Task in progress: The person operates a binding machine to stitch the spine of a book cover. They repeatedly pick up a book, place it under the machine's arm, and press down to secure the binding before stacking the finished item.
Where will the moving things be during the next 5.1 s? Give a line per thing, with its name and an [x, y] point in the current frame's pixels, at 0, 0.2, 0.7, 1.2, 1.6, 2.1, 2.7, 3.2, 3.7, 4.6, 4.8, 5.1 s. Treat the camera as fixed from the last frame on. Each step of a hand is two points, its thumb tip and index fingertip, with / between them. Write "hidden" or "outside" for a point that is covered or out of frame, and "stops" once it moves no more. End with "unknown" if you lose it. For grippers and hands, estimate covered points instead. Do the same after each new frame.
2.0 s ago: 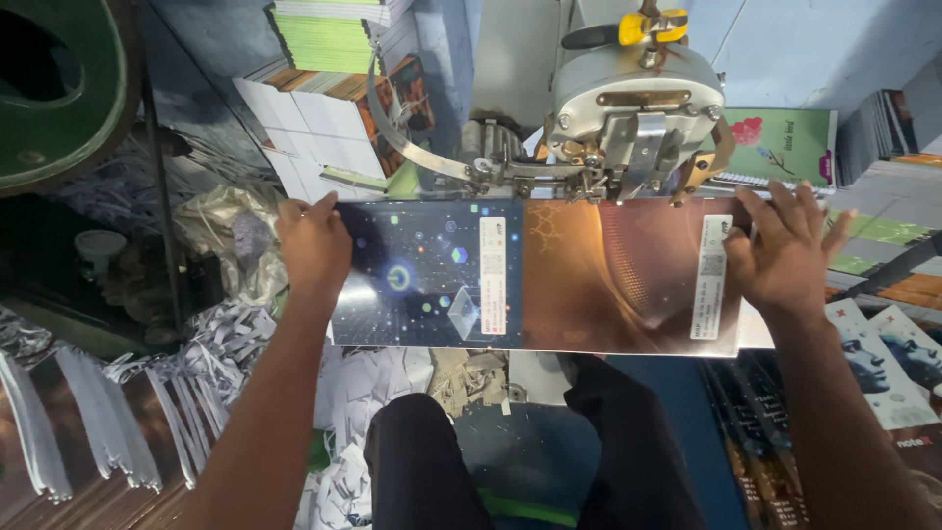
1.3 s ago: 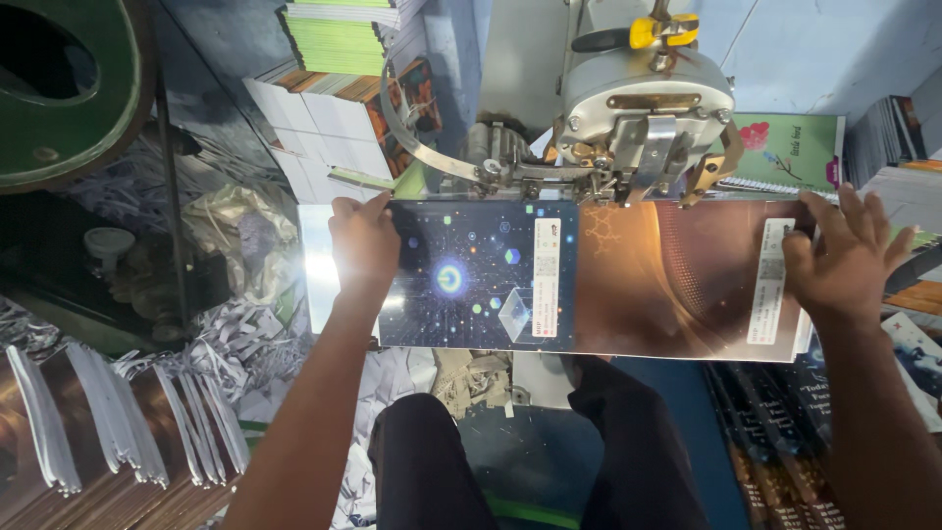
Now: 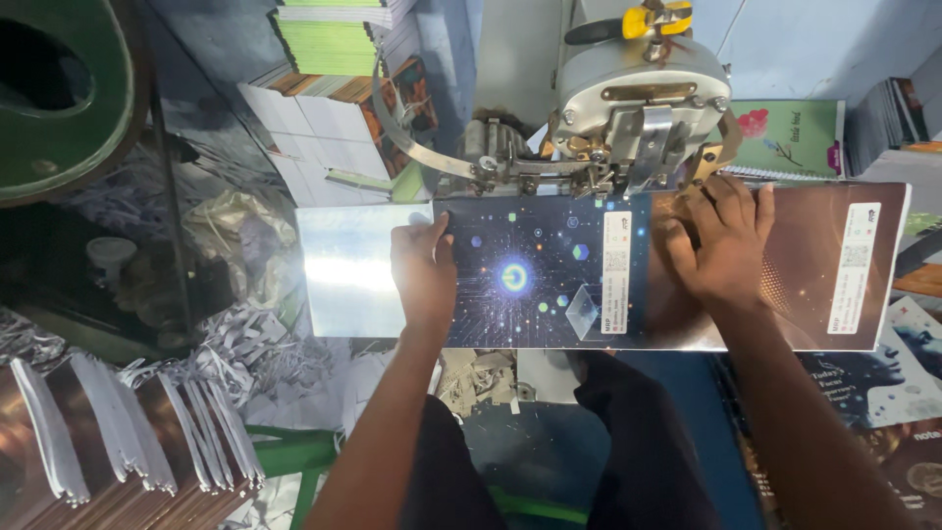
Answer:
long booklet with blue and brown glossy cover: [659, 269] [670, 269] [676, 276] [725, 271] [749, 271] [762, 270] [811, 274] [820, 269] [837, 271] outside outside outside
left hand: [447, 240]/[444, 217] [451, 239]/[452, 217] [456, 240]/[459, 218] [503, 245]/[511, 218] [525, 243]/[534, 215] [538, 240]/[549, 214] [577, 249]/[590, 213] [578, 259]/[591, 213] [585, 259]/[596, 218] [596, 257]/[603, 221] stops
right hand: [669, 228]/[687, 194] [680, 228]/[697, 191] [675, 221]/[708, 191] [645, 231]/[664, 186] [670, 230]/[693, 193] [636, 232]/[658, 189] [664, 238]/[679, 189] [669, 233]/[688, 188] [787, 255]/[751, 183] outside outside outside

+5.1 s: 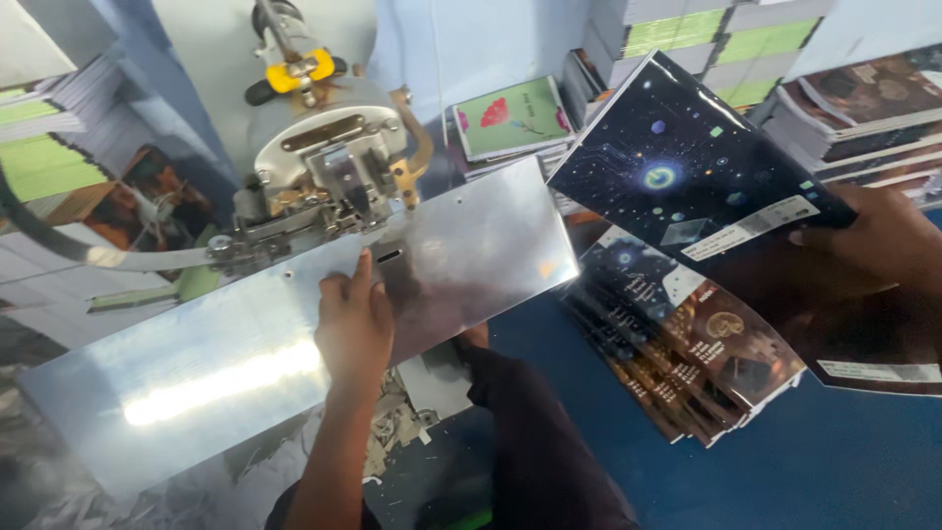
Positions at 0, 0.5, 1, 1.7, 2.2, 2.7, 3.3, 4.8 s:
long booklet with blue and brown glossy cover: [787, 236] [935, 131] [871, 76] [871, 76] [871, 76] [871, 76] hidden hidden
left hand: [381, 291]/[367, 254] [378, 295]/[362, 258] [386, 294]/[368, 259] [383, 298]/[361, 261] [385, 307]/[361, 271] [307, 343]/[291, 329] [241, 380]/[233, 378] outside
right hand: [800, 242]/[805, 213] [893, 186]/[869, 166] [690, 308]/[681, 271] [628, 217]/[627, 171] [524, 229]/[508, 188] [386, 278]/[363, 249] [253, 341]/[207, 308] [218, 357]/[195, 294]

